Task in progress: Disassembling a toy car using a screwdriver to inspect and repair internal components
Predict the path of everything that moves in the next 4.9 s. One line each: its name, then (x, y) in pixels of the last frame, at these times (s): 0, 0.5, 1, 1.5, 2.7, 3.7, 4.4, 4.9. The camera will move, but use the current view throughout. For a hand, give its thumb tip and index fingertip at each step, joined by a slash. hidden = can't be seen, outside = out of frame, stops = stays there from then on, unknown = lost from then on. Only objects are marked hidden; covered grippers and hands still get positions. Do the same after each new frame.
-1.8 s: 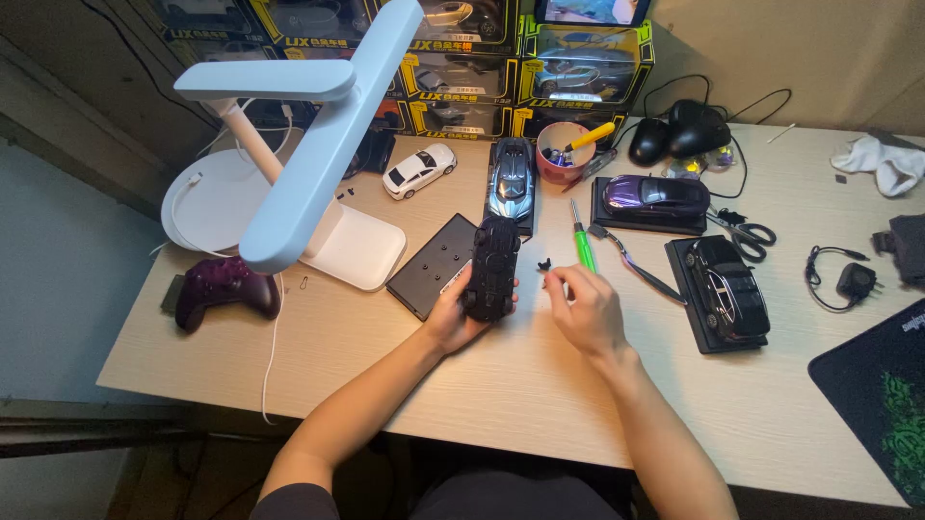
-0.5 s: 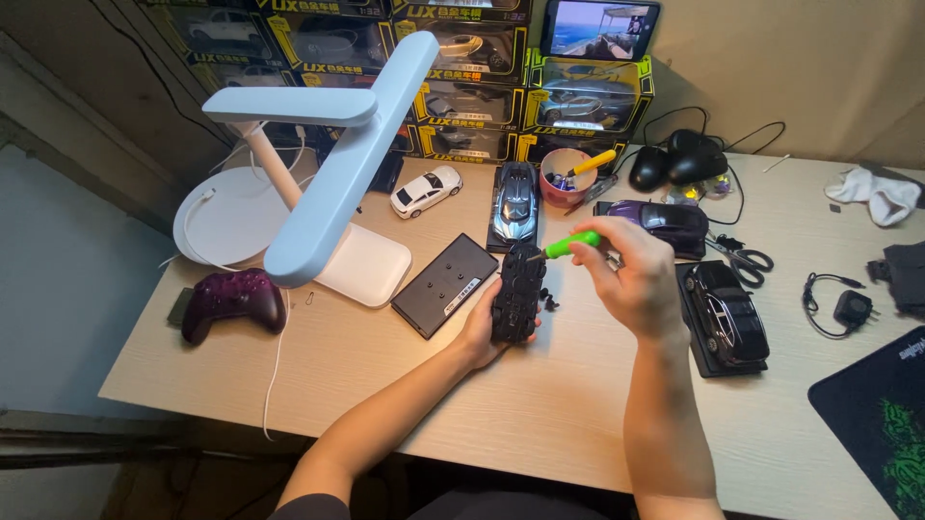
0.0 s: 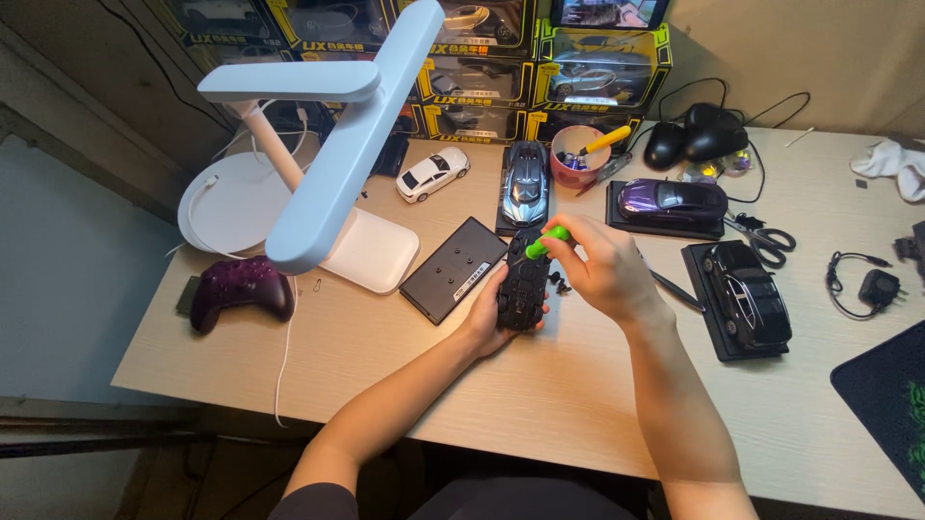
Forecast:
green-handled screwdriver: (543, 244) (538, 249) (560, 251) (555, 253) (558, 253) (558, 253) (555, 252) (586, 228)
right hand: (545, 234)/(547, 231) (534, 241)/(541, 236) (562, 233)/(573, 234) (556, 238)/(566, 242) (568, 252)/(574, 226) (552, 234)/(577, 235) (557, 255)/(572, 226) (583, 222)/(579, 223)

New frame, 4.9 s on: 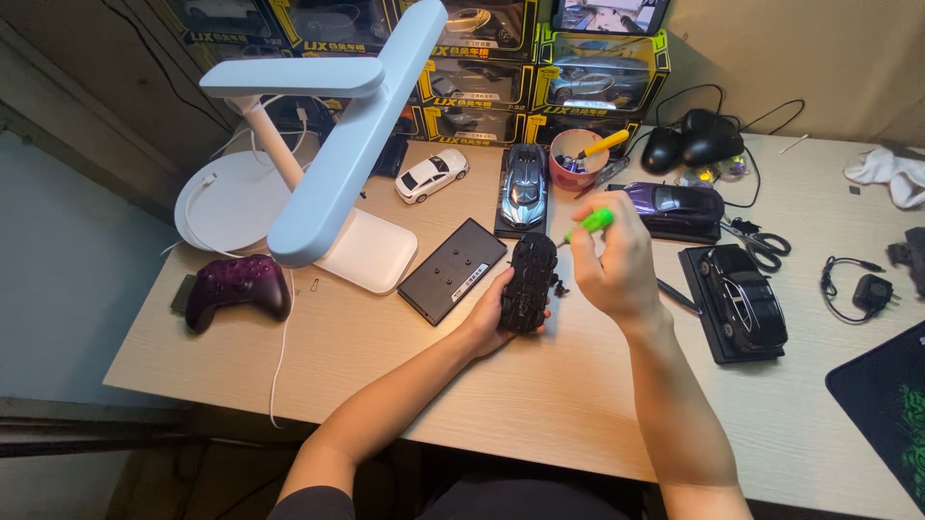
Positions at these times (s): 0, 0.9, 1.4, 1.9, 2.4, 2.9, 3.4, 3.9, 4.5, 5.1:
dark blue toy car with black underside: (528, 285) (525, 291) (528, 291) (515, 274) stops
green-handled screwdriver: (585, 227) (532, 268) (533, 268) (602, 257) (581, 265) (599, 248) (571, 242) stops
left hand: (513, 263)/(548, 289) (519, 269)/(539, 278) (521, 273)/(538, 277) (497, 258)/(533, 276) stops
right hand: (583, 221)/(578, 222) (525, 274)/(531, 270) (533, 275)/(539, 272) (601, 267)/(611, 277) (578, 275)/(587, 282) (580, 228)/(597, 241) (559, 235)/(575, 237) (553, 236)/(573, 241) (548, 251)/(565, 251) (559, 240)/(580, 248)

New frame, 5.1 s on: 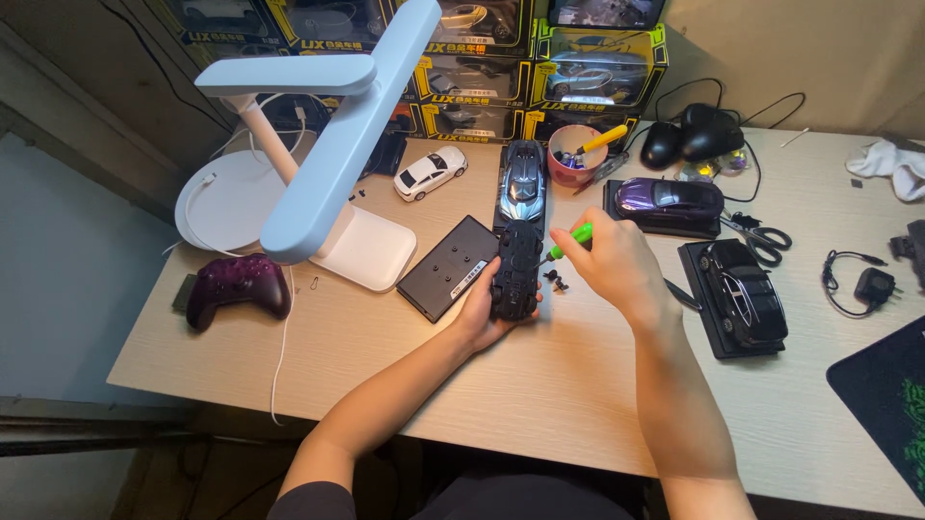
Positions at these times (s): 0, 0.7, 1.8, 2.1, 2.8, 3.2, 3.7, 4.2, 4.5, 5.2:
green-handled screwdriver: (568, 244) (572, 247) (575, 248) (575, 247) (578, 253) (577, 254) (577, 250) (577, 256) (578, 256) (535, 250)
left hand: (498, 256)/(534, 273) (498, 257)/(534, 274) (501, 257)/(534, 277) (499, 256)/(535, 276) (502, 256)/(537, 278) (499, 255)/(535, 274) (499, 257)/(535, 275) (501, 256)/(536, 277) (498, 256)/(534, 275) (525, 273)/(527, 268)
right hand: (556, 237)/(577, 245) (572, 240)/(582, 228) (587, 241)/(588, 218) (588, 246)/(587, 219) (587, 229)/(596, 224) (580, 254)/(590, 219) (586, 244)/(591, 219) (585, 234)/(592, 228) (576, 237)/(591, 229) (571, 263)/(575, 247)

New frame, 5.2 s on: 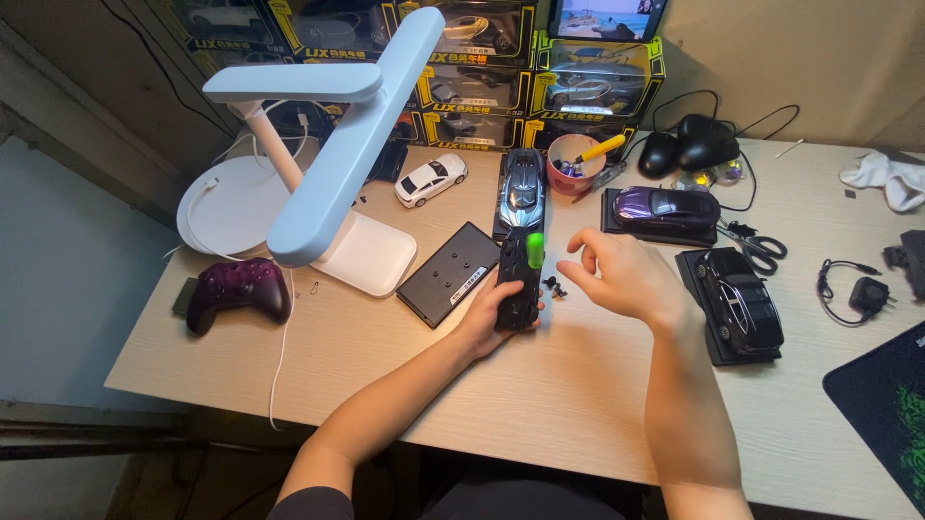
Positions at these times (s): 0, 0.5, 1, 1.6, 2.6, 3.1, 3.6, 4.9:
dark blue toy car with black underside: (519, 280) (524, 256) (523, 280) (519, 281) (517, 280) (519, 280) (520, 280) (487, 247)
green-handled screwdriver: (535, 256) (417, 300) (398, 305) (593, 253) (576, 256) (574, 258) (604, 238) (565, 291)
left hand: (525, 279)/(526, 274) (523, 284)/(527, 275) (527, 290)/(526, 280) (524, 289)/(524, 274) (523, 287)/(523, 273) (523, 287)/(523, 273) (525, 287)/(524, 274) (493, 275)/(485, 226)
right hand: (570, 268)/(574, 253) (478, 305)/(467, 286) (399, 301)/(399, 298) (608, 246)/(607, 243) (586, 249)/(584, 248) (585, 249)/(584, 251) (622, 217)/(623, 220) (535, 255)/(524, 253)

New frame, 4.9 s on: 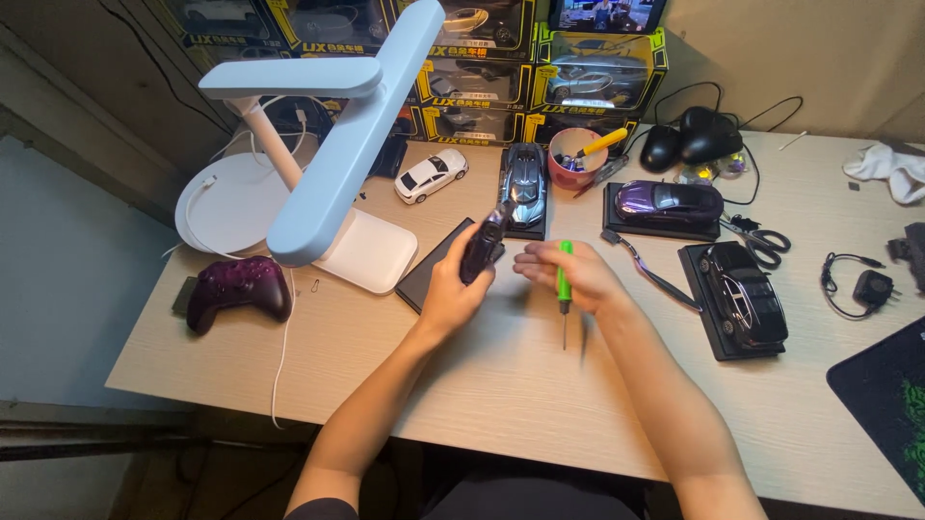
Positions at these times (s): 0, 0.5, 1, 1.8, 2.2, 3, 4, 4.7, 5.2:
dark blue toy car with black underside: (486, 243) (510, 278) (521, 293) (533, 306) (533, 305) (512, 316) stops
green-handled screwdriver: (564, 286) (603, 258) (599, 262) (600, 264) (580, 272) (579, 277) (544, 300) (618, 273) (616, 275)
black rectangular display base: (439, 267) (439, 267) (439, 267) (439, 267) (439, 267) (459, 264) (500, 261) (458, 245) (457, 252)
left hand: (491, 271)/(483, 222) (522, 290)/(517, 271) (510, 322)/(507, 273) (528, 302)/(496, 255) (522, 336)/(515, 280) (476, 297)/(449, 252) (464, 246)/(509, 247) (448, 234)/(455, 242) (446, 249)/(435, 269)
right hand: (534, 251)/(523, 249) (585, 267)/(583, 272) (585, 270)/(583, 272) (585, 275)/(583, 280) (563, 282)/(564, 286) (566, 288)/(568, 287) (519, 293)/(520, 293) (586, 261)/(583, 256) (590, 261)/(585, 260)

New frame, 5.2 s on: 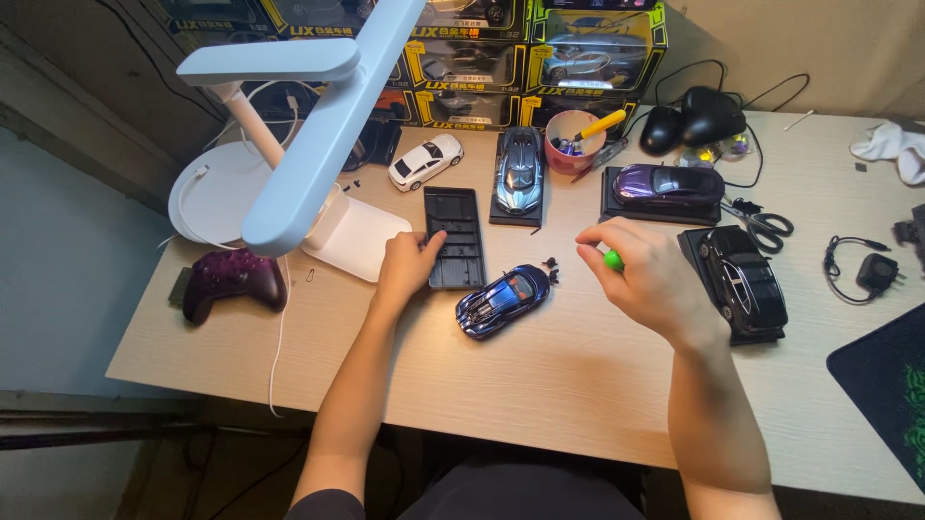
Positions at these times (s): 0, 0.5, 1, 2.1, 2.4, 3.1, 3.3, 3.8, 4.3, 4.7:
dark blue toy car with black underside: (503, 300) (503, 300) (519, 295) (546, 322) (545, 322) (535, 281) (511, 263) (477, 247) (475, 241) (486, 242)
green-handled screwdriver: (613, 260) (656, 257) (698, 273) (726, 276) (727, 266) (653, 279) (602, 296) (543, 296) (535, 287) (535, 289)
left hand: (443, 235)/(432, 255) (481, 249)/(445, 228) (534, 327)/(518, 278) (544, 346)/(547, 306) (552, 348)/(544, 297) (504, 259)/(552, 277) (477, 247)/(528, 262) (456, 234)/(511, 244) (454, 236)/(497, 237) (462, 235)/(509, 243)
right hand: (586, 246)/(581, 245) (615, 233)/(613, 234) (658, 256)/(653, 254) (730, 273)/(697, 257) (770, 268)/(719, 240) (646, 297)/(652, 266) (589, 299)/(593, 284) (534, 299)/(533, 291) (538, 274)/(578, 293) (542, 298)/(541, 285)

